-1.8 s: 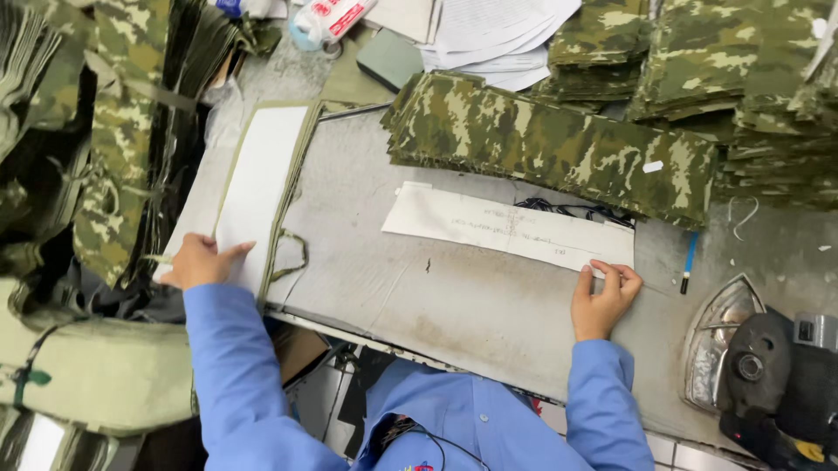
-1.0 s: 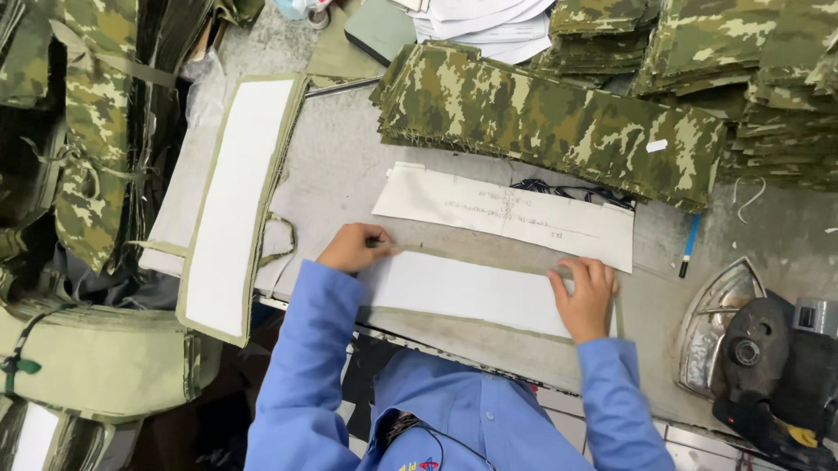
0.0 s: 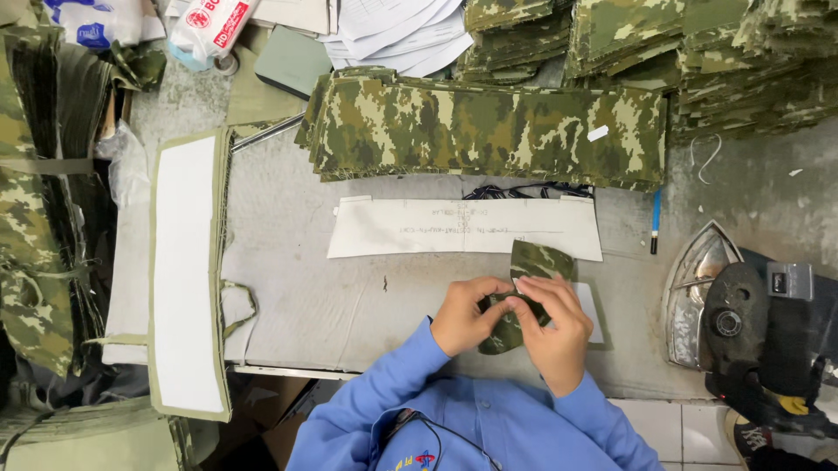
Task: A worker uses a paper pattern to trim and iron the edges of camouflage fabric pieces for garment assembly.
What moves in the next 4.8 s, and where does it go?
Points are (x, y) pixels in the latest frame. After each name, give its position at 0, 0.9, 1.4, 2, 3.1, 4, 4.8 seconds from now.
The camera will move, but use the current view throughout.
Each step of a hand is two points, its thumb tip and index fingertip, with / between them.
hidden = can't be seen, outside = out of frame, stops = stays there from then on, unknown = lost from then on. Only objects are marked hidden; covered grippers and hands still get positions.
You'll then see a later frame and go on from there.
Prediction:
camouflage fabric piece with white backing: (526, 304) (521, 320) (519, 313) (522, 336) (479, 341) (479, 347) (485, 346)
left hand: (511, 301)/(513, 290) (526, 307)/(527, 296) (495, 291)/(492, 282) (497, 304)/(498, 301) (480, 350)/(481, 343) (472, 347)/(478, 334) (472, 340)/(482, 328)
right hand: (510, 297)/(519, 285) (537, 293)/(535, 295) (526, 301)/(529, 301) (534, 311)/(546, 281) (488, 349)/(478, 339) (490, 343)/(478, 339) (510, 333)/(495, 330)

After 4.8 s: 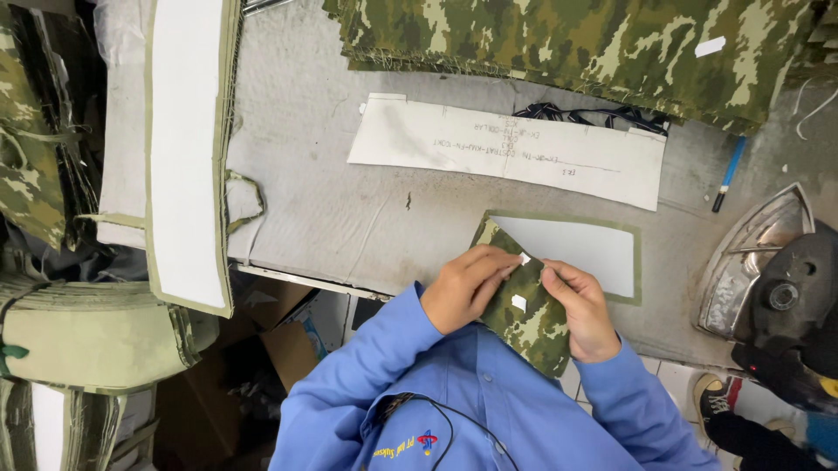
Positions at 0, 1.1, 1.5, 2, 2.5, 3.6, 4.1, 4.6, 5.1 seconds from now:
white paper pattern: (507, 148) (507, 148) (507, 148) (507, 148) (507, 148) (507, 148) (507, 148) (486, 222) (478, 236)
camouflage fabric piece with white backing: (519, 277) (538, 268) (547, 264) (557, 247) (559, 247) (491, 246) (475, 241) stops
left hand: (510, 267)/(524, 256) (524, 223)/(533, 216) (550, 223)/(546, 214) (542, 214)/(533, 210) (542, 214)/(534, 211) (387, 245)/(386, 222) (358, 168)/(338, 142) (331, 191)/(330, 189) (339, 215)/(332, 210)
right hand: (546, 268)/(528, 263) (574, 233)/(569, 219) (555, 224)/(558, 219) (609, 243)/(608, 241) (581, 252)/(577, 246) (632, 259)/(659, 245) (651, 221)/(674, 202) (638, 265)/(645, 247) (619, 274)/(623, 255)

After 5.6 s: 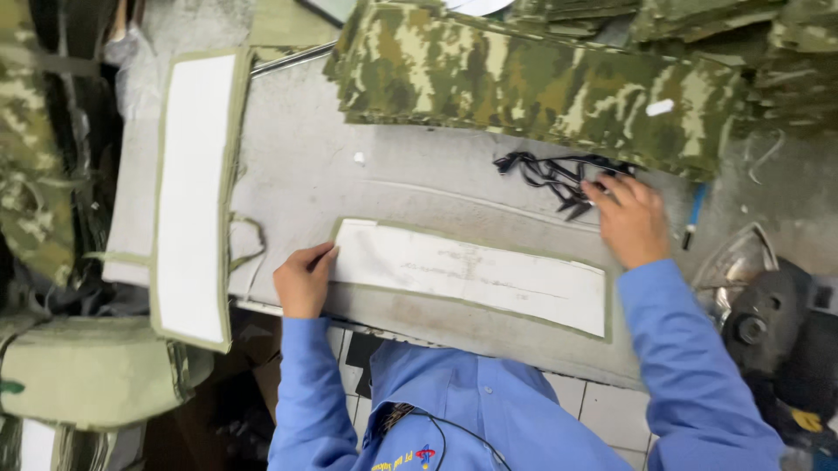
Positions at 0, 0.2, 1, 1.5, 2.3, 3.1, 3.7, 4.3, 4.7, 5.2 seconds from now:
black thread snips with cord: (592, 194) (572, 197) (313, 193) (326, 190) (569, 226) (580, 231) (580, 187) stops
steam iron with black handle: (757, 327) (757, 327) (757, 327) (757, 327) (757, 327) (757, 327) (756, 329) (555, 284) (465, 254) (415, 236)
left hand: (335, 253)/(330, 246) (331, 252)/(332, 247) (332, 254)/(338, 247) (349, 256)/(353, 238) (490, 248)/(495, 227) (549, 258)/(547, 259) (542, 272)/(549, 260) (440, 254)/(447, 245) (380, 239)/(389, 229) (341, 221)/(337, 219)
right hand: (601, 203)/(582, 188) (620, 203)/(597, 184) (368, 214)/(383, 190) (366, 214)/(380, 189) (568, 251)/(576, 217) (567, 248)/(574, 220) (783, 296)/(828, 277) (543, 283)/(541, 241) (448, 259)/(438, 220) (385, 244)/(378, 210)

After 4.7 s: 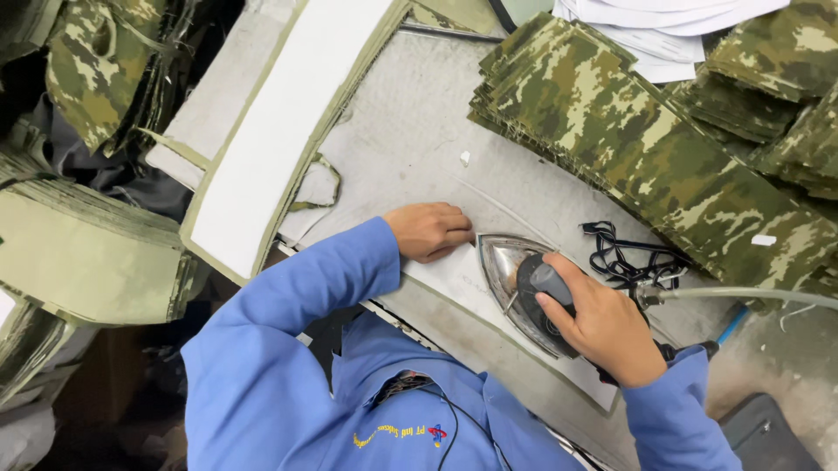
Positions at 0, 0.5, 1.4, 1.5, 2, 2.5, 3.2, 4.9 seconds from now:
white paper pattern: (487, 296) (487, 296) (487, 296) (487, 296) (512, 302) (547, 233) stops
camouflage fabric piece with white backing: (486, 298) (486, 298) (486, 298) (486, 298) (486, 298) (486, 298) (701, 309) hidden
steam iron with black handle: (547, 296) (511, 262) (741, 446) (740, 450) (733, 443) stops
left hand: (462, 245)/(471, 238) (444, 215)/(435, 210) (416, 244)/(416, 238) (418, 245)/(415, 240) (408, 240)/(404, 235) (412, 237)/(387, 211) (564, 225)/(588, 218) unknown
right hand: (544, 298)/(545, 257) (494, 260)/(494, 223) (803, 445)/outside (803, 447)/outside (612, 368)/(639, 370) (643, 312)/(665, 307) (808, 351)/outside unknown

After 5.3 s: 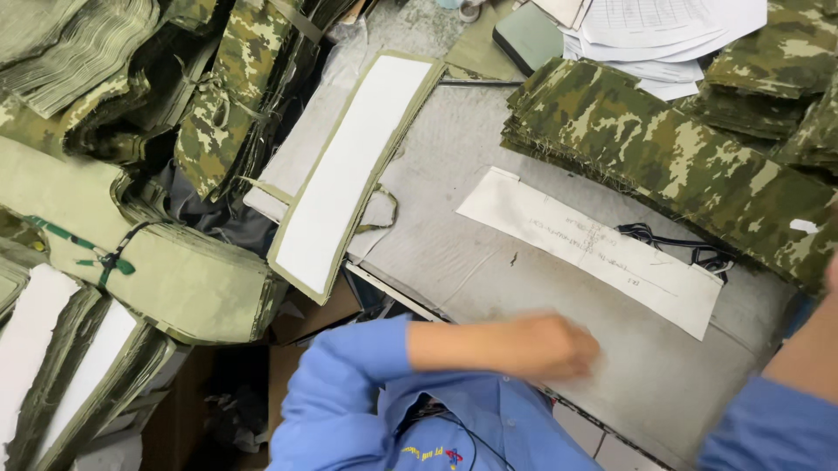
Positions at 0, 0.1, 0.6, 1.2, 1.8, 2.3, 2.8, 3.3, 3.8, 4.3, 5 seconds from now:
camouflage fabric piece with white backing: (351, 170) (351, 170) (352, 168) (541, 392) (617, 344) (652, 352) (659, 330) (632, 344) (622, 339) (578, 333) (558, 321)
left hand: (573, 365)/(575, 361) (450, 247)/(442, 240) (329, 213)/(300, 212) (525, 332)/(512, 328) (612, 325)/(618, 309) (657, 330)/(656, 325) (666, 312)/(676, 313) (656, 316)/(661, 315) (595, 303)/(598, 299) (554, 272)/(563, 277) (481, 203)/(470, 197)
right hand: (823, 215)/(809, 242) (716, 280)/(707, 277) (594, 314)/(599, 322) (638, 419)/(642, 404) (579, 371)/(606, 341) (667, 351)/(683, 344) (681, 305)/(673, 310) (698, 330)/(691, 330) (588, 343)/(612, 330) (669, 380)/(712, 376) (705, 339)/(728, 327)

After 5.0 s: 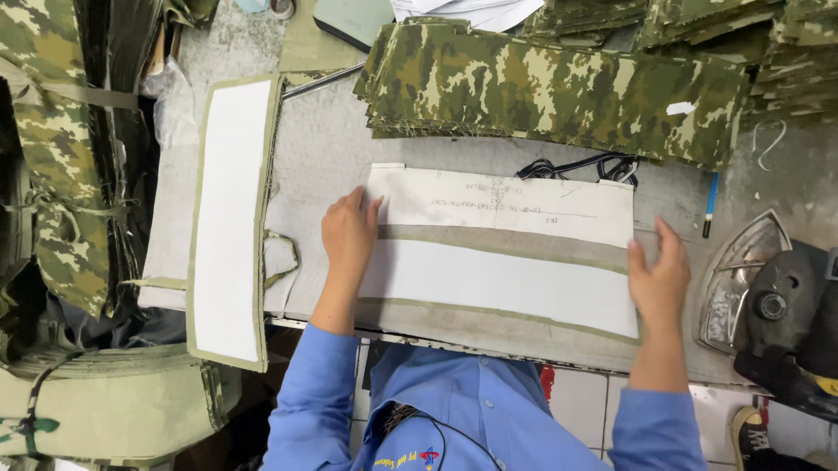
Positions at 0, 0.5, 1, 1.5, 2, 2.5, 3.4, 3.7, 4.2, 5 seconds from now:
white paper pattern: (499, 203) (502, 283) (497, 284) stops
black thread snips with cord: (615, 170) (615, 170) (615, 170) (597, 188) (616, 198) (531, 209) (403, 213) (397, 215) (442, 219) (610, 237)
left hand: (377, 203)/(365, 200) (374, 271)/(368, 266) (377, 271)/(367, 266) (370, 272)/(363, 266) (372, 268)/(370, 264) (367, 266)/(368, 263) (394, 274)/(400, 257) (392, 274)/(398, 256) (417, 273)/(405, 259) (574, 256)/(576, 259)
right hand: (635, 247)/(653, 226) (635, 313)/(640, 297) (631, 313)/(631, 297) (611, 191)/(587, 183) (598, 228)/(623, 184) (563, 207)/(554, 202) (405, 231)/(420, 204) (400, 234)/(411, 208) (450, 244)/(456, 212) (595, 262)/(602, 235)

